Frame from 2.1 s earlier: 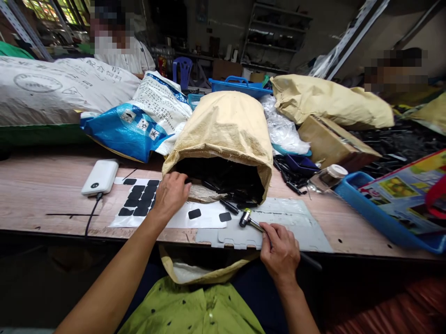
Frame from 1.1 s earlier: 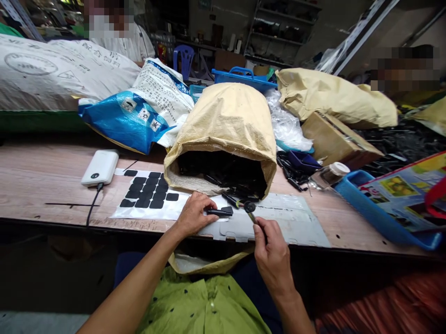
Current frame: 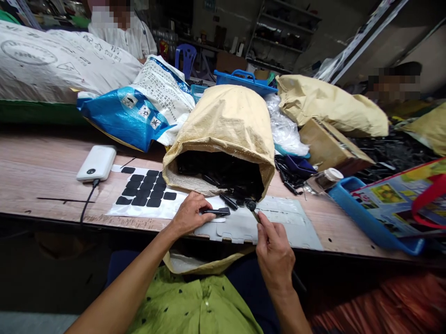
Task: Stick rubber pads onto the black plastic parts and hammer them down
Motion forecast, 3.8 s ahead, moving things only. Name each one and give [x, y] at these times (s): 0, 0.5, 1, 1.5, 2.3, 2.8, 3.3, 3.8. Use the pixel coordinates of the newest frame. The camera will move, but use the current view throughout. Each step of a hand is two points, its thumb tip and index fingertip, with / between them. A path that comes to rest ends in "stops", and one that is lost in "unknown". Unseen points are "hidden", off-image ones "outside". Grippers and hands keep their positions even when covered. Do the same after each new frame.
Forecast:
small mallet with black handle: [260, 222] [273, 227] [274, 229] [273, 228] [271, 233] [233, 226] [232, 227] [271, 234]
long black plastic part: [215, 212] [220, 258] hidden hidden hidden hidden hidden hidden
long black plastic part: [229, 201] [229, 201] [229, 201] [231, 204] [211, 212] [210, 212] [209, 211] [214, 210]
left hand: [214, 214]/[213, 211] [215, 253]/[216, 254] [196, 260]/[191, 264] [231, 213]/[232, 210] [213, 217]/[214, 210] [212, 217]/[215, 210] [212, 215]/[215, 209] [212, 206]/[212, 211]
right hand: [263, 227]/[261, 212] [274, 229]/[272, 218] [274, 230]/[272, 218] [274, 230]/[273, 217] [268, 231]/[268, 229] [235, 233]/[231, 213] [236, 236]/[230, 217] [272, 234]/[266, 221]

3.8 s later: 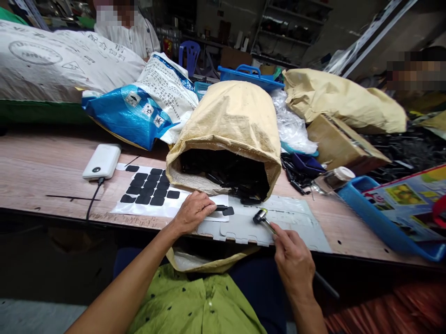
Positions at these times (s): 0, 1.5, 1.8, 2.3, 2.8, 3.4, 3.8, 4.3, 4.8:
small mallet with black handle: [276, 235] [278, 231] [277, 230] [277, 230] [277, 230] [278, 230] [245, 223] [233, 221] [259, 223]
long black plastic part: hidden hidden [253, 207] [219, 196] [211, 209] stops
left hand: [215, 206]/[215, 210] [249, 210]/[249, 205] [251, 209]/[250, 205] [221, 196]/[216, 194] [213, 211]/[216, 203] [213, 210]/[216, 207] stops
right hand: [277, 234]/[271, 221] [278, 232]/[272, 219] [279, 233]/[272, 220] [278, 232]/[272, 219] [278, 232]/[271, 219] [278, 230]/[273, 218] [249, 228]/[242, 210] [240, 229]/[228, 211] [261, 227]/[254, 212]

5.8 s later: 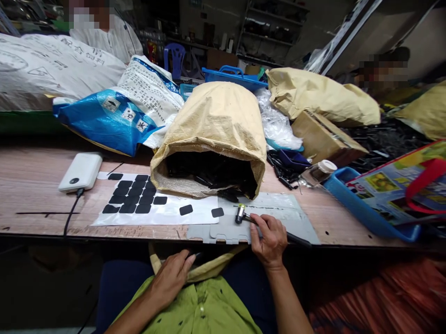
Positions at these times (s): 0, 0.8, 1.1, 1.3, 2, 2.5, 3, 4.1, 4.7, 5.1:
small mallet with black handle: [258, 223] [260, 224] [261, 224] [261, 224] [258, 222] [227, 223] [228, 227] [259, 220] stops
long black plastic part: hidden [229, 197] [230, 197] [228, 203] [205, 214] [205, 213] [203, 214] [198, 254] hidden hidden
left hand: [194, 256]/[192, 266] [224, 241]/[216, 246] [228, 199]/[228, 194] [224, 206]/[225, 201] [207, 217]/[206, 211] [206, 217]/[207, 211] [205, 217]/[207, 211] [194, 254]/[191, 266] [208, 236]/[207, 237] [199, 184]/[198, 180]
right hand: [254, 224]/[252, 214] [254, 224]/[253, 214] [254, 225]/[253, 214] [254, 225]/[253, 214] [256, 221]/[253, 214] [229, 228]/[221, 211] [233, 230]/[223, 215] [256, 219]/[251, 210] stops

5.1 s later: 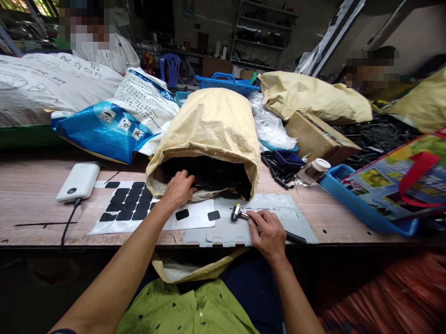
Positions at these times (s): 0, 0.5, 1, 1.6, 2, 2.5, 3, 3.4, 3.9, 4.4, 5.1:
small mallet with black handle: [256, 221] [255, 221] [226, 224] [227, 226] [260, 218] [260, 219] [260, 219] [260, 219] [260, 218] [259, 219] [224, 227]
long black plastic part: hidden [204, 216] [202, 214] [201, 215] [203, 216] [202, 258] hidden hidden hidden hidden hidden
left hand: [195, 188]/[194, 184] [203, 220]/[203, 215] [203, 220]/[204, 213] [203, 220]/[204, 214] [203, 218]/[204, 213] [197, 261]/[198, 265] [200, 254]/[200, 254] [178, 181]/[176, 180] [208, 219]/[208, 215] [207, 222]/[207, 215] [208, 222]/[205, 218]
right hand: [252, 220]/[248, 212] [253, 219]/[249, 213] [224, 224]/[214, 211] [228, 225]/[219, 213] [255, 217]/[248, 211] [255, 217]/[249, 210] [255, 217]/[249, 210] [255, 217]/[249, 210] [255, 217]/[250, 210] [255, 217]/[248, 209] [226, 226]/[212, 213]

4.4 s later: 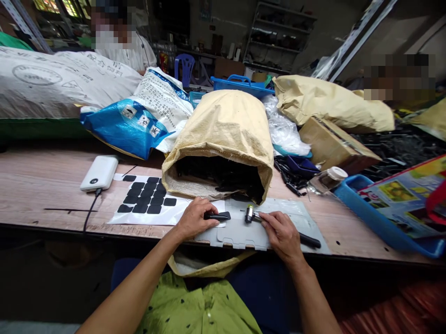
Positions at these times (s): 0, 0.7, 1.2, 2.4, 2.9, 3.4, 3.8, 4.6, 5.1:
small mallet with black handle: [270, 224] [236, 228] [255, 225] [271, 224] stops
long black plastic part: [217, 216] [211, 215] [217, 216] [220, 226] hidden hidden hidden hidden hidden
left hand: [218, 222]/[218, 215] [218, 222]/[215, 218] [218, 218]/[218, 216] [216, 223]/[217, 233] [201, 255]/[199, 271] unknown
right hand: [266, 221]/[259, 213] [238, 228]/[225, 214] [254, 226]/[246, 211] [267, 223]/[261, 216] stops

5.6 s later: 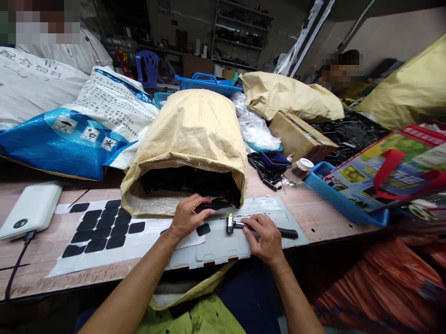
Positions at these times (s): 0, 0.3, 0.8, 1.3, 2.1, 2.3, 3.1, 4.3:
small mallet with black handle: [252, 227] [252, 228] [252, 227] [241, 235] [214, 239] [213, 235] [245, 229] [257, 227]
long black plastic part: [211, 205] [201, 225] [194, 229] [194, 229] [189, 226] [194, 226] [194, 227] hidden
left hand: [214, 209]/[211, 203] [205, 227]/[204, 222] [196, 232]/[196, 225] [196, 234]/[195, 227] [195, 231]/[196, 224] [196, 231]/[196, 225] [194, 231]/[195, 226] [188, 282]/[187, 298]
right hand: [247, 227]/[243, 221] [246, 228]/[242, 221] [243, 225]/[243, 222] [235, 232]/[230, 223] [212, 237]/[203, 222] [212, 237]/[203, 220] [242, 228]/[236, 216] [250, 224]/[245, 217]

